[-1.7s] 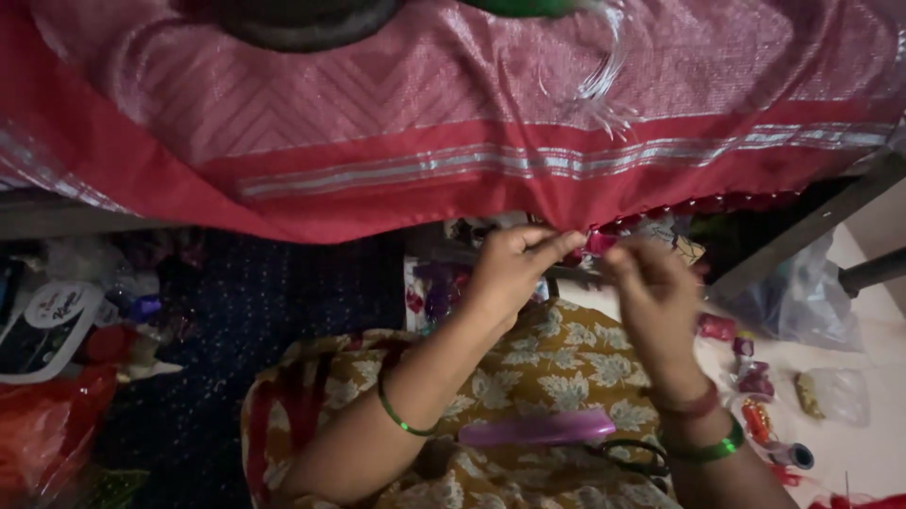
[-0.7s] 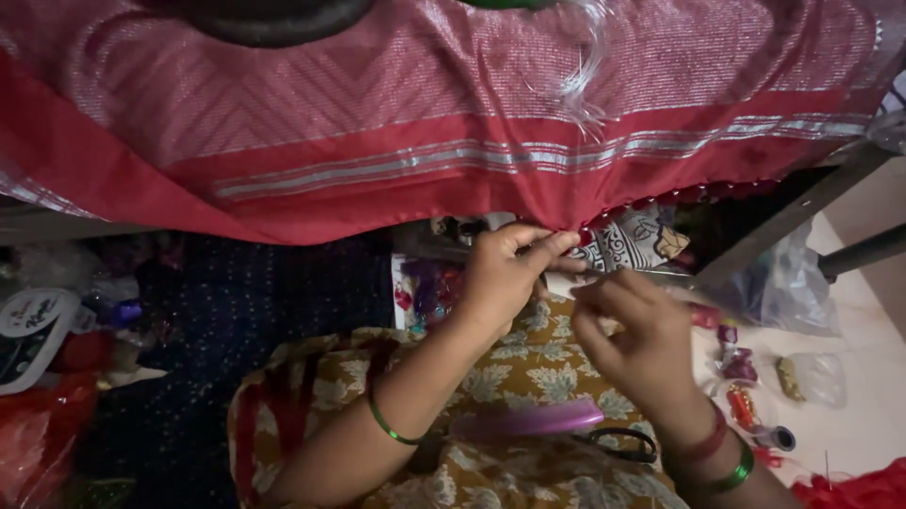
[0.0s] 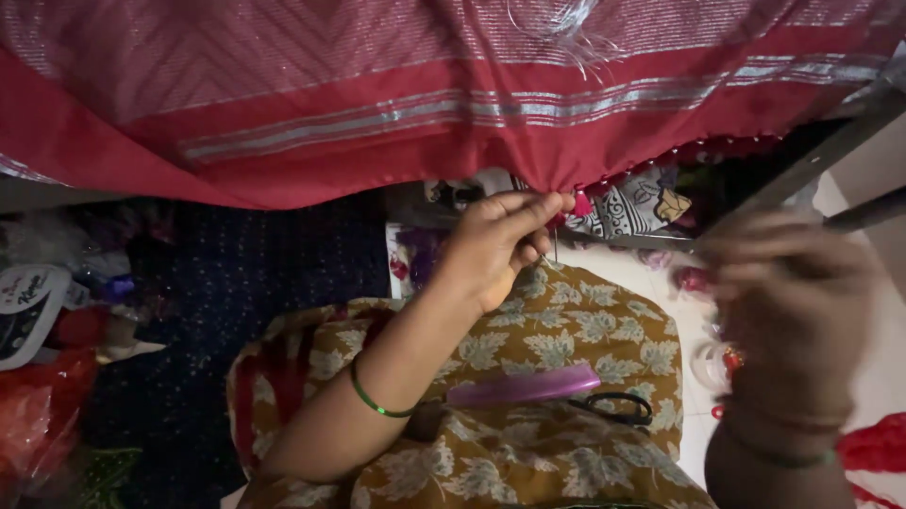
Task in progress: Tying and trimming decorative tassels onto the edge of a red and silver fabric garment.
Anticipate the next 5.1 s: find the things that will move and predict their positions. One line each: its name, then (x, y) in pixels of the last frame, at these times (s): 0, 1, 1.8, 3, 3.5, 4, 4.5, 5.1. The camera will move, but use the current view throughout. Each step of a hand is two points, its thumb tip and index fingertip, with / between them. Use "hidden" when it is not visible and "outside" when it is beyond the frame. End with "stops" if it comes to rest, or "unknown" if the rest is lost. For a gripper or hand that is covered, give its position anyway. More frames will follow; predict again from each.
red and silver saree: (425, 92) (418, 101) (419, 104) (430, 99) (425, 103) (431, 99) (417, 99) (407, 100)
left hand: (550, 202)/(564, 202) (547, 210)/(557, 214) (518, 211)/(521, 197) (519, 220)/(512, 222) (516, 226)/(517, 218) (537, 214)/(535, 212) (522, 205)/(510, 206) (531, 233)/(531, 227)
right hand: (741, 273)/(739, 279) (563, 277)/(562, 265) (521, 181)/(508, 172) (524, 174)/(512, 163) (564, 242)/(520, 225) (559, 203)/(562, 196) (549, 202)/(543, 208) (541, 211)/(554, 207)

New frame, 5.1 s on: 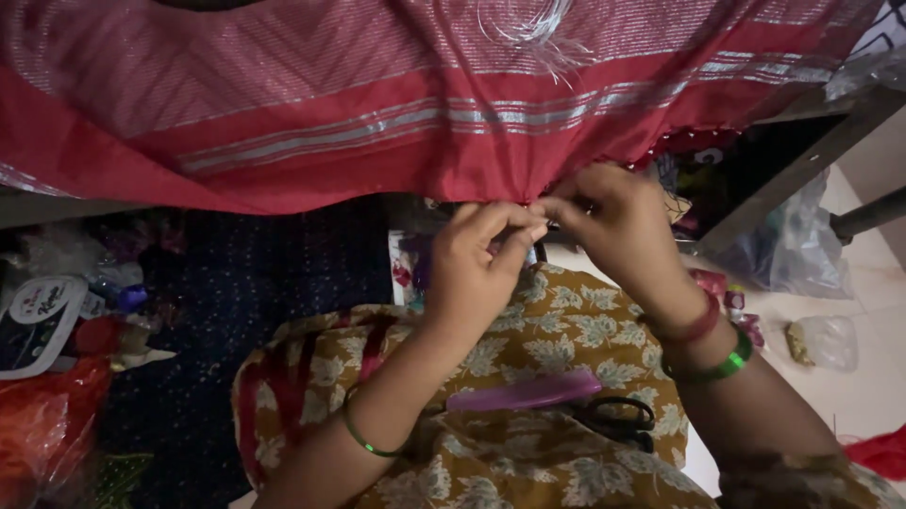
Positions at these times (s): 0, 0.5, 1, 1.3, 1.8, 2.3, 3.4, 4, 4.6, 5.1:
red and silver saree: (411, 99) (422, 98) (417, 96) (413, 102) (424, 94) (417, 92) (414, 98) (423, 105) (440, 88) (440, 88)
black-handled scissors: (595, 416) (595, 416) (595, 416) (595, 416) (595, 416) (595, 416) (595, 416) (595, 416) (595, 416) (638, 441)
small crimson tassel: hidden hidden hidden hidden hidden (528, 211) hidden (551, 227) (540, 198) (540, 198)
left hand: (536, 230)/(536, 224) (526, 220)/(523, 216) (530, 222)/(528, 220) (531, 245)/(533, 234) (528, 218)/(552, 183) (503, 192)/(493, 195) (534, 214)/(525, 208) (527, 206)/(526, 203) (541, 235)/(535, 232) (528, 224)/(520, 222)
right hand: (546, 208)/(558, 204) (547, 216)/(542, 193) (551, 223)/(549, 207) (555, 176)/(561, 171) (566, 224)/(567, 212) (579, 229)/(547, 207) (558, 213)/(548, 193) (596, 213)/(606, 211) (556, 321)/(544, 301) (661, 478)/(656, 444)

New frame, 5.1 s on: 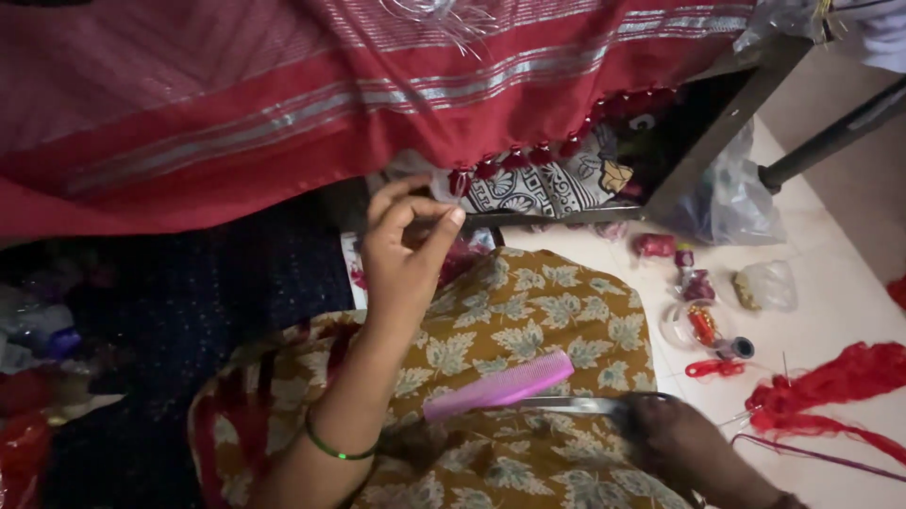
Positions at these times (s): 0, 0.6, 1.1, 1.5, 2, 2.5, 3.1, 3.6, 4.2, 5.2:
red and silver saree: (340, 82) (300, 91) (259, 107) (256, 115) stops
black-handled scissors: (602, 406) (561, 270) (609, 250) (622, 219) (615, 198) (594, 203) (550, 310) (474, 287) (520, 300) (579, 361)
small crimson tassel: (460, 182) (457, 183) (465, 178) (455, 187) (450, 192) (453, 204) (458, 189) stops
needle with thread remnant: hidden hidden hidden hidden hidden hidden (413, 242) (415, 227) (396, 236) (417, 277)
left hand: (454, 213)/(446, 213) (427, 210)/(415, 218) (442, 177)/(445, 183) (456, 226)/(463, 224) (446, 239)/(458, 239) (451, 253)/(460, 251) (402, 264)/(407, 250) (422, 260)/(427, 259) (404, 260)/(411, 258) (401, 299)/(402, 292)
right hand: (628, 436)/(619, 404) (635, 342)/(636, 337) (661, 314)/(667, 289) (691, 290)/(700, 230) (716, 255)/(706, 195) (695, 234)/(691, 205) (588, 370)/(586, 341) (518, 372)/(513, 347) (539, 355)/(552, 348) (420, 266)/(418, 256)

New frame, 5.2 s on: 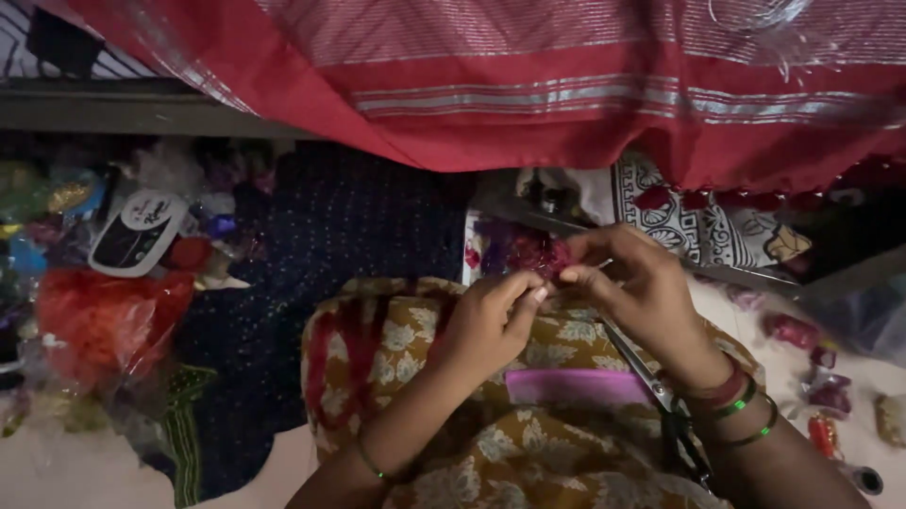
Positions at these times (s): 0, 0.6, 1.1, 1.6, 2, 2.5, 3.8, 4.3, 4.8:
red and silver saree: (559, 73) (559, 73) (559, 73) (559, 73) (559, 73) (559, 73) (731, 155) (600, 96) (599, 74)
pink comb: (578, 386) (578, 386) (578, 386) (578, 386) (578, 386) (578, 386) (578, 386) (537, 375) (821, 227)
small crimson tassel: (651, 198) (651, 198) (651, 198) (651, 198) (651, 198) (651, 198) (803, 215) (750, 190) (715, 207)
needle with thread remnant: (563, 277) (567, 275) (553, 287) (644, 317) (638, 315) hidden hidden hidden hidden
left hand: (540, 292)/(541, 286) (550, 295)/(552, 290) (526, 302)/(527, 296) (536, 310)/(543, 304) (588, 327)/(587, 324) (363, 181)/(362, 158) (661, 152)/(648, 151) (638, 125)/(629, 141) (666, 178)/(667, 190)
right hand: (572, 268)/(573, 257) (582, 279)/(581, 267) (577, 296)/(579, 278) (636, 305)/(633, 287) (667, 367)/(660, 344) (818, 432)/(825, 440) (780, 494)/(779, 493) (575, 392)/(558, 361) (732, 248)/(710, 218)

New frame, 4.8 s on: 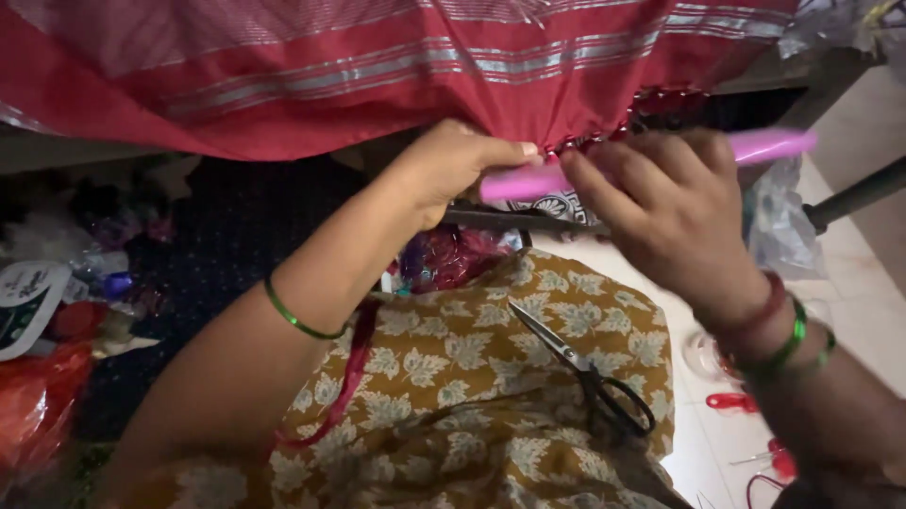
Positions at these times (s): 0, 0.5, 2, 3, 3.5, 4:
black-handled scissors: (578, 362) (578, 362) (700, 268) (687, 217) (615, 186) (606, 191)
pink comb: (648, 164) (604, 234) (505, 380) stops
small crimson tassel: (516, 163) (513, 180) (540, 179) (503, 171) (492, 170) (520, 147)
left hand: (531, 151)/(538, 162) (524, 145)/(529, 159) (545, 157)/(544, 151) (507, 175)/(518, 177) (494, 185)/(510, 191) (497, 187)/(508, 191)
right hand: (592, 200)/(567, 177) (575, 263)/(550, 237) (749, 345)/(748, 313) (723, 295)/(733, 238) (716, 227)/(671, 175) (693, 236)/(668, 194)

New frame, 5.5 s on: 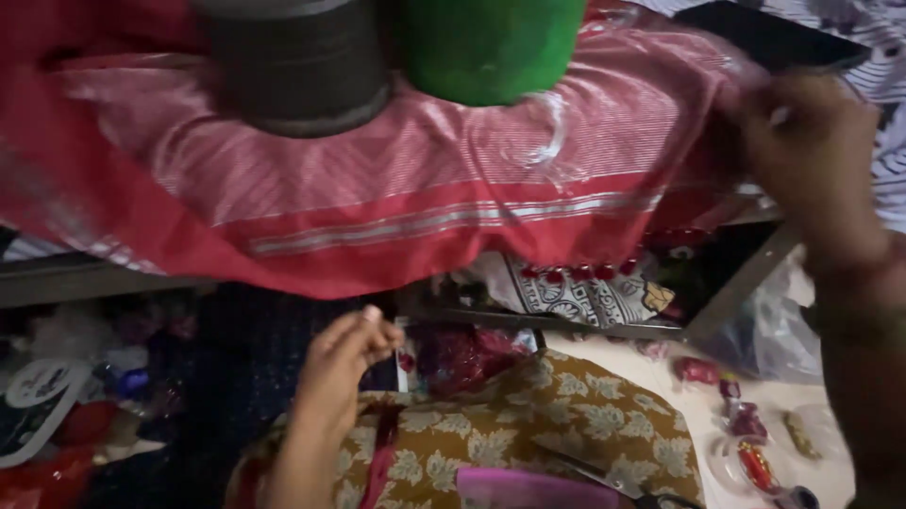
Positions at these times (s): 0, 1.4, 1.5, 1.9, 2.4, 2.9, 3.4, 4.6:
red and silver saree: (425, 187) hidden hidden (460, 215) (461, 249) hidden hidden hidden
pink comb: (538, 491) (538, 491) (538, 491) (538, 491) (538, 491) (538, 491) (480, 485) (482, 491)
long crimson thread bundle: (379, 460) (379, 460) (379, 460) (369, 474) (361, 484) (357, 490) (379, 477) (453, 464)

